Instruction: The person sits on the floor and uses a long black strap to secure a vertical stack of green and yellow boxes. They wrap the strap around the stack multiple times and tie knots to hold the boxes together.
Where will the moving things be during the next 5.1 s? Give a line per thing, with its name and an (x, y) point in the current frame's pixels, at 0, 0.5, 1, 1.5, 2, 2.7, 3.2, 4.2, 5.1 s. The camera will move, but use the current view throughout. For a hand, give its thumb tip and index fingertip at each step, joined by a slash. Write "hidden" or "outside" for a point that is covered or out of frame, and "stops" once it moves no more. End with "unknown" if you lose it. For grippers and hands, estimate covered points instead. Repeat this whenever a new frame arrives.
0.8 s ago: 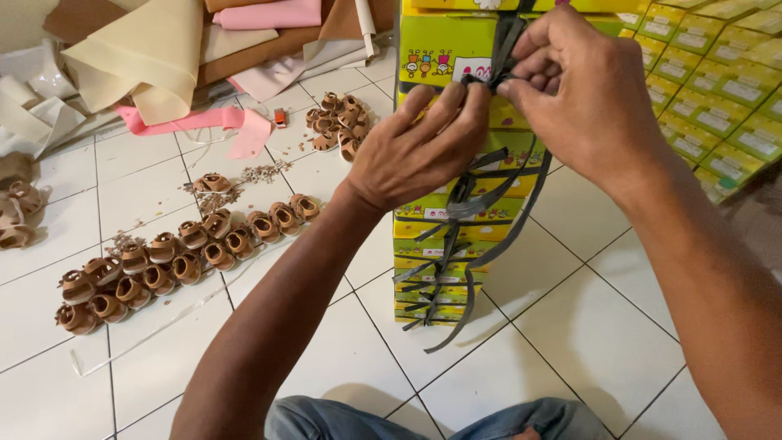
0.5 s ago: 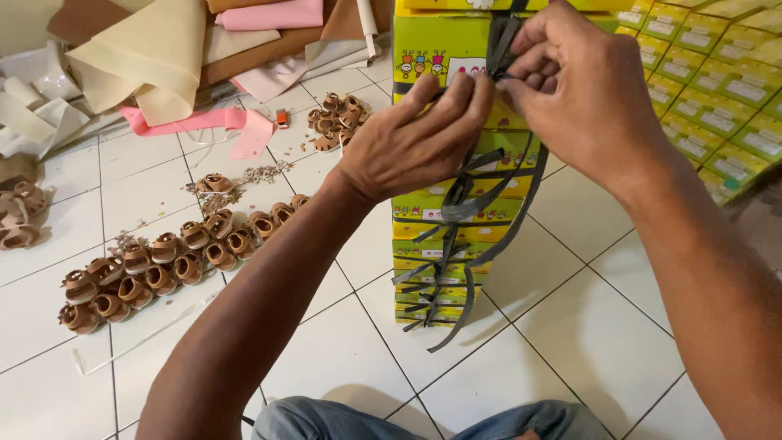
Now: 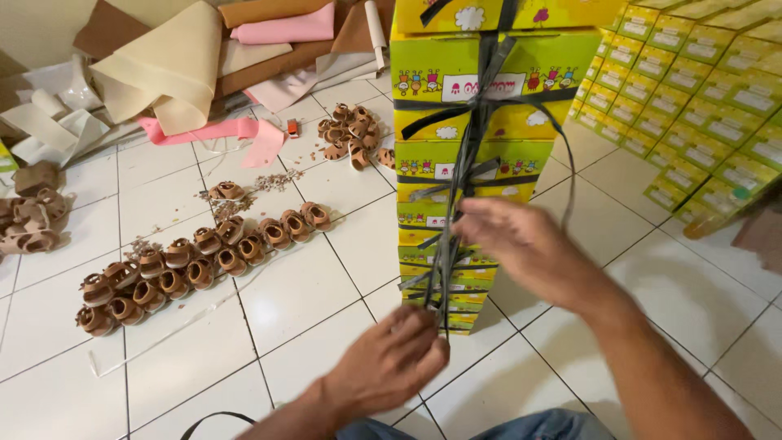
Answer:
long black strap: (450, 251) (449, 269) (442, 240) (442, 240) (442, 240) (442, 240) (464, 192) (510, 173) (542, 122)
left hand: (429, 360)/(432, 343) (443, 376)/(451, 362) (435, 15)/outside outside outside outside (466, 319)/(465, 314) outside outside
right hand: (467, 224)/(458, 209) (422, 342)/(420, 349) (549, 84)/outside outside outside outside (470, 188)/(466, 184) (513, 213)/(511, 218) outside

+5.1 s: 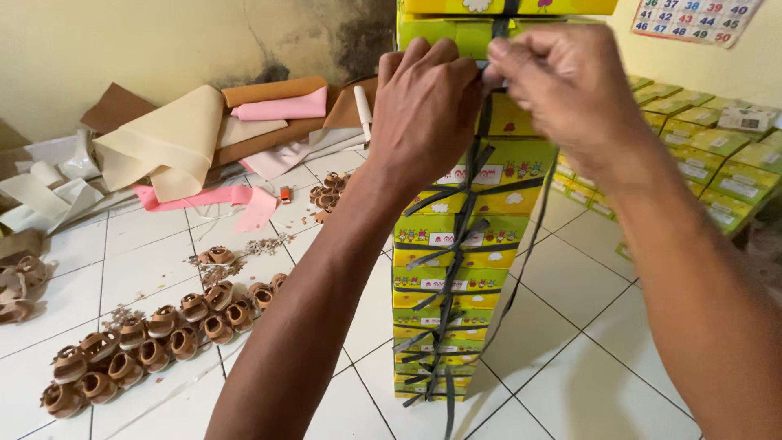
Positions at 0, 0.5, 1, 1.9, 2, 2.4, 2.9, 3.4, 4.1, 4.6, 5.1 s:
long black strap: (538, 220) (652, 185) (635, 179) (548, 216) (535, 217) (393, 178) (397, 281) (533, 262) (523, 322) (468, 189) hidden
left hand: (481, 86)/(472, 90) (478, 80)/(467, 86) (481, 78)/(470, 89) (428, 133)/(420, 116) (455, 131)/(432, 119) (324, 239)/(317, 260) (259, 368)/(265, 389) (421, 120)/(389, 87) (416, 125)/(390, 81) (409, 131)/(382, 89) (472, 12)/outside
right hand: (497, 54)/(493, 82) (609, 55)/(601, 46) (528, 81)/(512, 61) (514, 72)/(514, 47) (507, 70)/(511, 47) (512, 182)/(503, 181) (450, 168)/(438, 164) (555, 135)/(541, 148) (482, 170)/(478, 176) (463, 234)/(459, 248) (622, 89)/(602, 119)

